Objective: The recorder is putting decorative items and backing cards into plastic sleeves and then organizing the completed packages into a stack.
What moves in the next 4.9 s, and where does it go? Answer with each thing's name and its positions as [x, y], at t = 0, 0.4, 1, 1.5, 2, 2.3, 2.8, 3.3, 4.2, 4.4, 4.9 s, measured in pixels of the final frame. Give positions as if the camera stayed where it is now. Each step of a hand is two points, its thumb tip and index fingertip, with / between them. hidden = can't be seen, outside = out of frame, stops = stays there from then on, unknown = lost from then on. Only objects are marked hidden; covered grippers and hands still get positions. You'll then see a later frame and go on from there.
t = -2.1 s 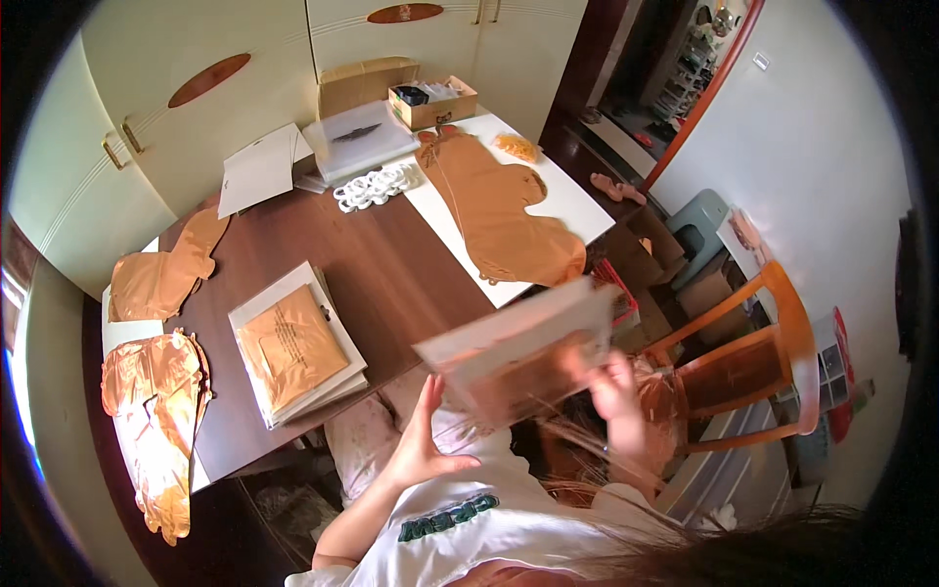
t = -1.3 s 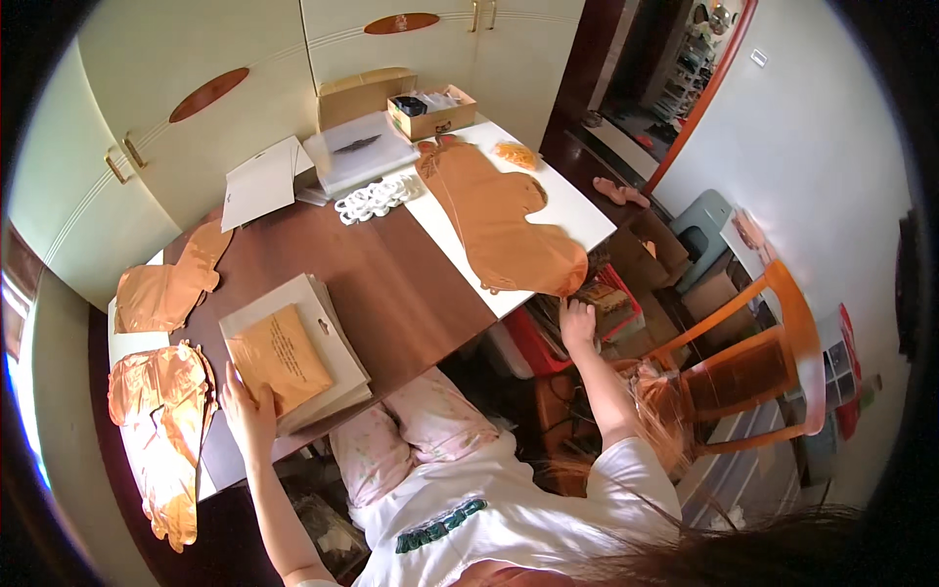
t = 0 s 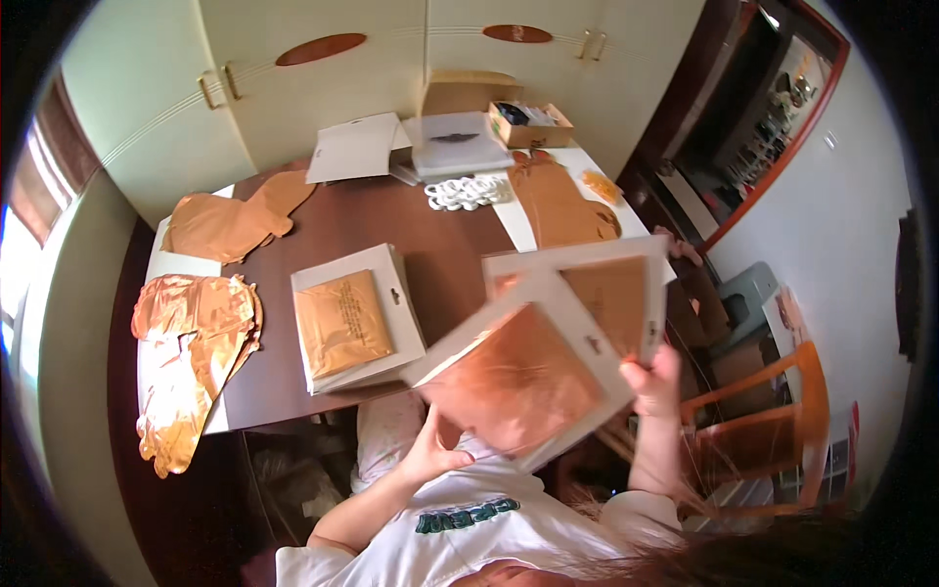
few packaged foil balloons: [540, 352] [340, 298] [351, 315] stops
bundle of packaged foil balloons: hidden hidden hidden hidden hidden hidden hidden hidden [621, 363] [600, 397] [441, 446]
left hand: [459, 454]/[440, 381] [308, 316]/[303, 302] [308, 305]/[288, 295] [332, 301]/[328, 272] [290, 293]/[287, 265] [211, 333]/[217, 307] [239, 383]/[244, 365] [237, 406]/[240, 390] [296, 415]/[294, 399] [443, 471]/[405, 401] [396, 495]/[375, 438]
right hand: [619, 368]/[624, 354] [421, 303]/[416, 277] [378, 314]/[376, 266] [341, 365]/[342, 298] [378, 374]/[365, 311] [575, 365]/[585, 351] [580, 345]/[598, 324] [569, 324]/[580, 313] [650, 391]/[658, 389] [641, 423]/[639, 421] [487, 457]/[482, 437]

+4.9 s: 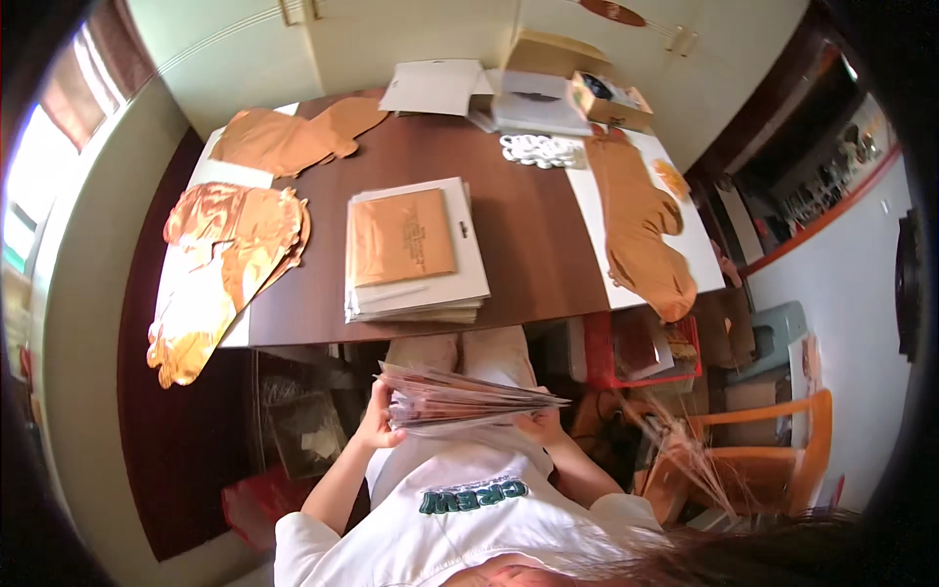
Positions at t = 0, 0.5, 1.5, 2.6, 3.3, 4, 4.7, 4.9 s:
bundle of packaged foil balloons: [467, 401] [481, 409] [477, 416] [473, 422] [470, 421] [465, 419] [462, 410] [468, 397]
left hand: [409, 442]/[400, 379] [439, 443]/[415, 389] [446, 457]/[419, 381] [452, 456]/[411, 382] [453, 454]/[411, 384] unknown
right hand: [509, 422]/[510, 400] [500, 420]/[495, 392] [491, 397]/[479, 362] [458, 402]/[442, 387] [460, 420]/[443, 400] [464, 430]/[441, 401] [480, 438]/[447, 374] [521, 403]/[508, 317]

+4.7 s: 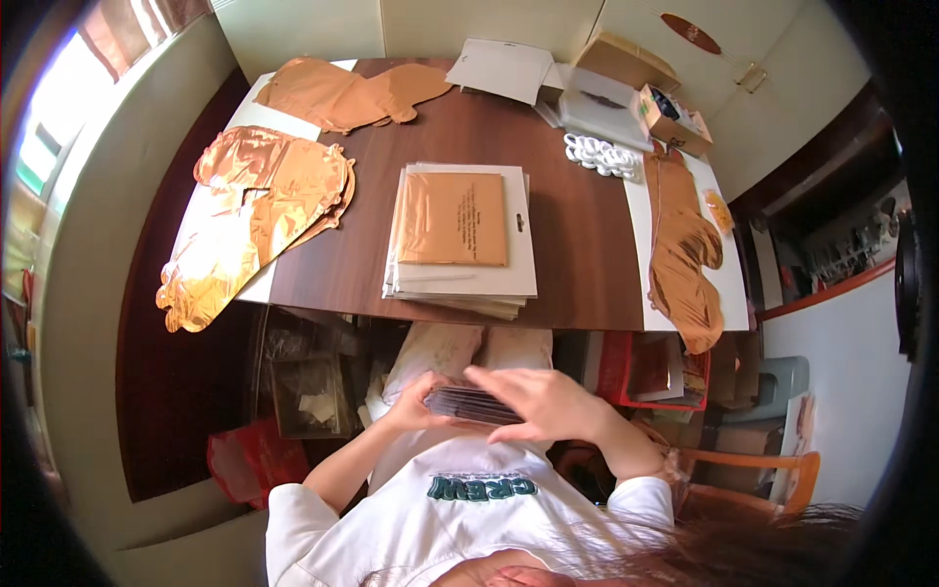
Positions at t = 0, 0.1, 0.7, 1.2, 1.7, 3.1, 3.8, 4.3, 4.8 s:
stack of packaged foil balloons: [459, 252] [459, 252] [459, 252] [459, 252] hidden [476, 216] [483, 218] [479, 230] [471, 242]
bundle of packaged foil balloons: [481, 405] [490, 393] [473, 396] [466, 242] [462, 245] hidden hidden hidden hidden
left hand: [451, 421]/[449, 379] [453, 409]/[448, 384] [443, 421]/[442, 384] [390, 237]/[408, 204] [406, 258]/[425, 252] [416, 257]/[424, 185] [416, 283]/[384, 170] [436, 276]/[404, 164] [436, 284]/[407, 220]
right hand: [497, 439]/[478, 369] [548, 412]/[548, 321] [519, 425]/[555, 362] [589, 276]/[629, 201] [514, 279]/[511, 280] [514, 257]/[531, 202] [530, 296]/[551, 202] [518, 269]/[525, 216] [494, 273]/[517, 212]

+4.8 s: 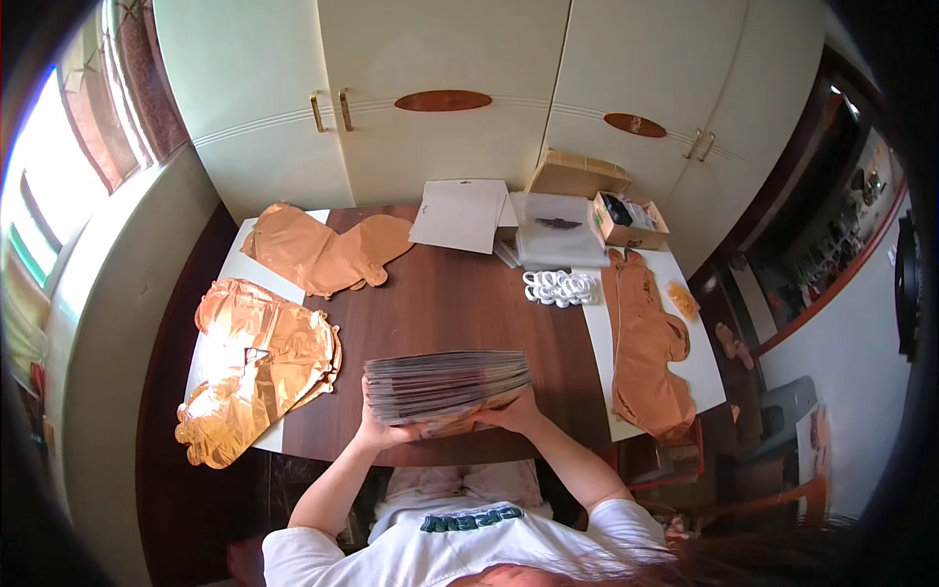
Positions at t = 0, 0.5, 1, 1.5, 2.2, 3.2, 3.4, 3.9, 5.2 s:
stack of packaged foil balloons: [448, 390] [449, 398] [462, 389] [463, 384] [469, 389] [473, 383] [490, 381] [472, 369] [461, 374]
left hand: [421, 429]/[390, 378] [419, 429]/[390, 386] [420, 456]/[372, 355] [429, 448]/[382, 353] [397, 414]/[411, 352] [410, 388]/[411, 357] [404, 379]/[407, 352] [399, 377]/[397, 362] [431, 423]/[400, 362]
right hand: [468, 420]/[483, 364] [468, 414]/[479, 378] [497, 432]/[519, 341] [475, 447]/[461, 381] [488, 452]/[468, 405] [542, 424]/[553, 388] [564, 420]/[572, 396] [489, 418]/[475, 391] [503, 428]/[498, 387]

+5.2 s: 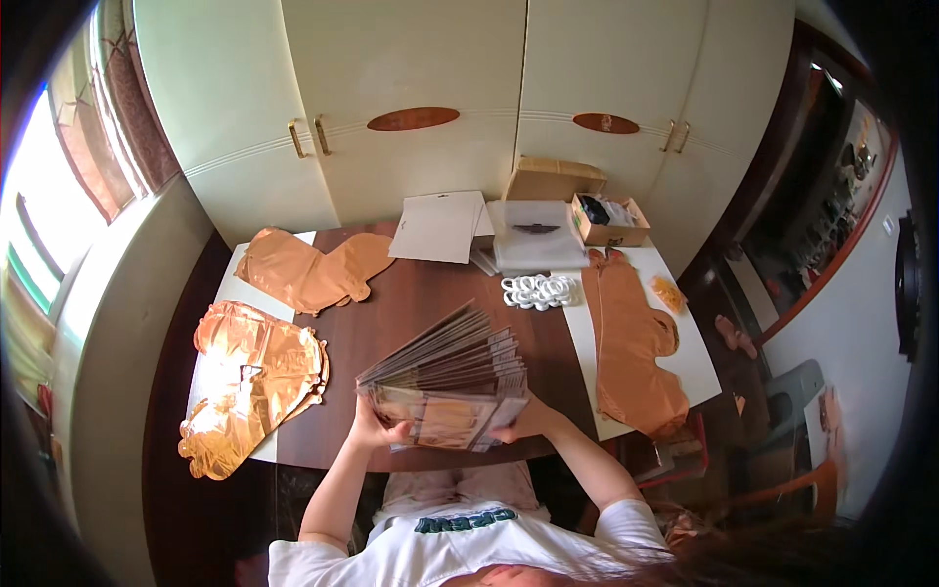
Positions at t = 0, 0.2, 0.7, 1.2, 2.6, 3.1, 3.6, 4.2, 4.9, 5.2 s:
stack of packaged foil balloons: [446, 382] [445, 373] [443, 374] [438, 373] [434, 369] [435, 383] [427, 371] [430, 365] [438, 357] [438, 354]
left hand: [415, 428]/[384, 371] [420, 432]/[384, 368] [416, 422]/[388, 360] [416, 430]/[382, 360] [408, 419]/[375, 367] [401, 435]/[353, 343] [396, 404]/[351, 329] [409, 406]/[395, 372] [417, 414]/[404, 368] [416, 413]/[388, 357]
right hand: [489, 432]/[483, 392] [483, 410]/[481, 368] [481, 415]/[476, 353] [472, 417]/[478, 362] [462, 410]/[492, 339] [475, 426]/[502, 334] [464, 401]/[488, 312] [463, 409]/[472, 344] [528, 373]/[520, 345] [507, 348]/[506, 338]

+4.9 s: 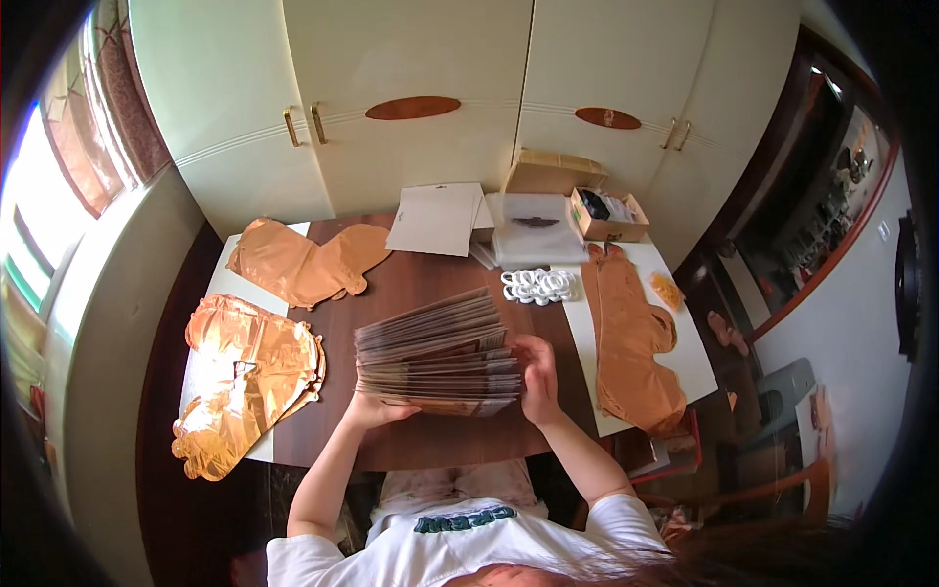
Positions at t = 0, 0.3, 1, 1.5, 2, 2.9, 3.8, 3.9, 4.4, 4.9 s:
stack of packaged foil balloons: [437, 354] [436, 350] [438, 348] [435, 349] [442, 431] [438, 454] [426, 447] [429, 447] [433, 443] [430, 451]
left hand: [414, 411]/[400, 365] [413, 410]/[384, 353] [413, 407]/[382, 350] [416, 406]/[385, 348] [378, 403]/[411, 408] [408, 440]/[405, 423] [378, 423]/[383, 413] [384, 419]/[388, 410] [383, 423]/[387, 413] [390, 428]/[393, 417]
right hand: [532, 371]/[522, 342] [508, 344]/[506, 334] [497, 438]/[520, 328] [480, 391]/[471, 345] [485, 453]/[495, 390] [476, 449]/[478, 413] [648, 273]/[659, 273] [656, 282]/[666, 283] [658, 284]/[658, 284] [662, 274]/[662, 276]

